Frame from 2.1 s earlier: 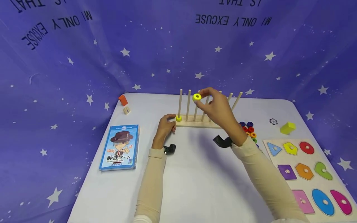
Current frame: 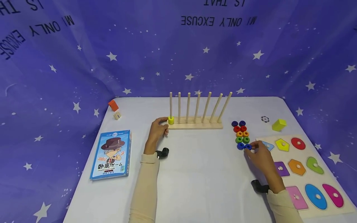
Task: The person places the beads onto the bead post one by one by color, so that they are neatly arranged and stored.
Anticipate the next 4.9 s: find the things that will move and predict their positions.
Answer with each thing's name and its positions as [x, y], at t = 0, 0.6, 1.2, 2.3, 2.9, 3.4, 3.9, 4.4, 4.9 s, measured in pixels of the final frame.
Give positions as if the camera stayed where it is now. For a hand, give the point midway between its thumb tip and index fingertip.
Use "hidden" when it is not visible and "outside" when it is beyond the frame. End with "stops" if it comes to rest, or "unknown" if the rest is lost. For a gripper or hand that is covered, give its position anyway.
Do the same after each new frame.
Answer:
blue bead: [248, 147] [225, 112] [182, 89] [179, 122] stops
blue bead: [240, 146] [240, 146] hidden hidden [240, 146] [244, 143] [217, 107] [184, 89] [181, 91]
right hand: [249, 148] [224, 113] [180, 90] [204, 83] [244, 141] [242, 143] [216, 107] [181, 89] [178, 92]

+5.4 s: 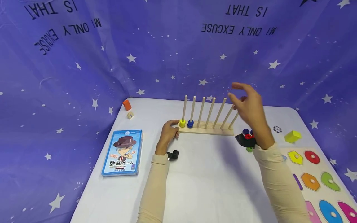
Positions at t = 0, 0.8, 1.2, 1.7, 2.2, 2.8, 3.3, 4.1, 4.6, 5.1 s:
green bead: hidden [257, 148] [257, 148] [260, 120] [211, 94] [199, 126] stops
green bead: [250, 149] [250, 149] [250, 149] [250, 149] [250, 149] [250, 149] [250, 149] [250, 148] [240, 131] [213, 96]
right hand: [230, 90] [262, 145] [260, 148] [263, 121] [213, 95] [214, 93] [259, 125] [251, 149] [242, 133] [213, 97]

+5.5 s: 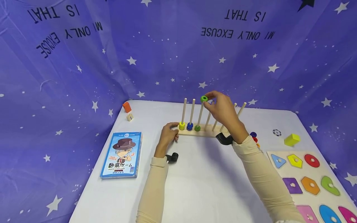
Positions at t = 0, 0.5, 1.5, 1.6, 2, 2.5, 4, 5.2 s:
green bead: [204, 99] [198, 126] stops
orange bead: [258, 145] [258, 145] [257, 145] [258, 146] [254, 123] [220, 101] [206, 129] [206, 129]
orange bead: [251, 145] [251, 145] [251, 145] [251, 145] [251, 145] hidden [250, 145] [231, 104]
right hand: [203, 99] [242, 99] [258, 146] [259, 146] [255, 123] [221, 102] [252, 146] [232, 105]

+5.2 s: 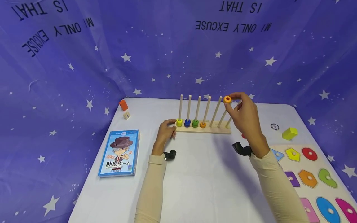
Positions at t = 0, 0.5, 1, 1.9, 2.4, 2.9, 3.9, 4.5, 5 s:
orange bead: [228, 100] [211, 94] [210, 97] [203, 123] stops
red bead: hidden hidden hidden [252, 135] [252, 134] [248, 134] [235, 93] [222, 95] [210, 125]
right hand: [228, 101] [211, 94] [212, 95] [253, 134] [252, 136] [250, 135] [236, 94] [222, 95] [250, 112]

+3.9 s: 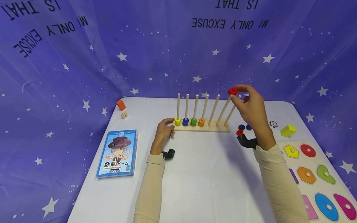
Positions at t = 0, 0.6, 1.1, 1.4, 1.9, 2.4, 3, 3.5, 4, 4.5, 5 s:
red bead: [233, 91] [220, 93] [208, 124] stops
red bead: [240, 133] [240, 133] [240, 133] [239, 132] [239, 135] [248, 99] [219, 93] [209, 121] stops
dark purple bead: [242, 127] [242, 127] [242, 127] [242, 127] [242, 127] [242, 127] [242, 127] [242, 127] [241, 127] [241, 130] [248, 102]
right hand: [233, 92] [219, 94] [248, 110] [239, 133] [239, 134] [246, 99] [219, 93] [245, 92] [242, 126] [241, 129] [247, 102]

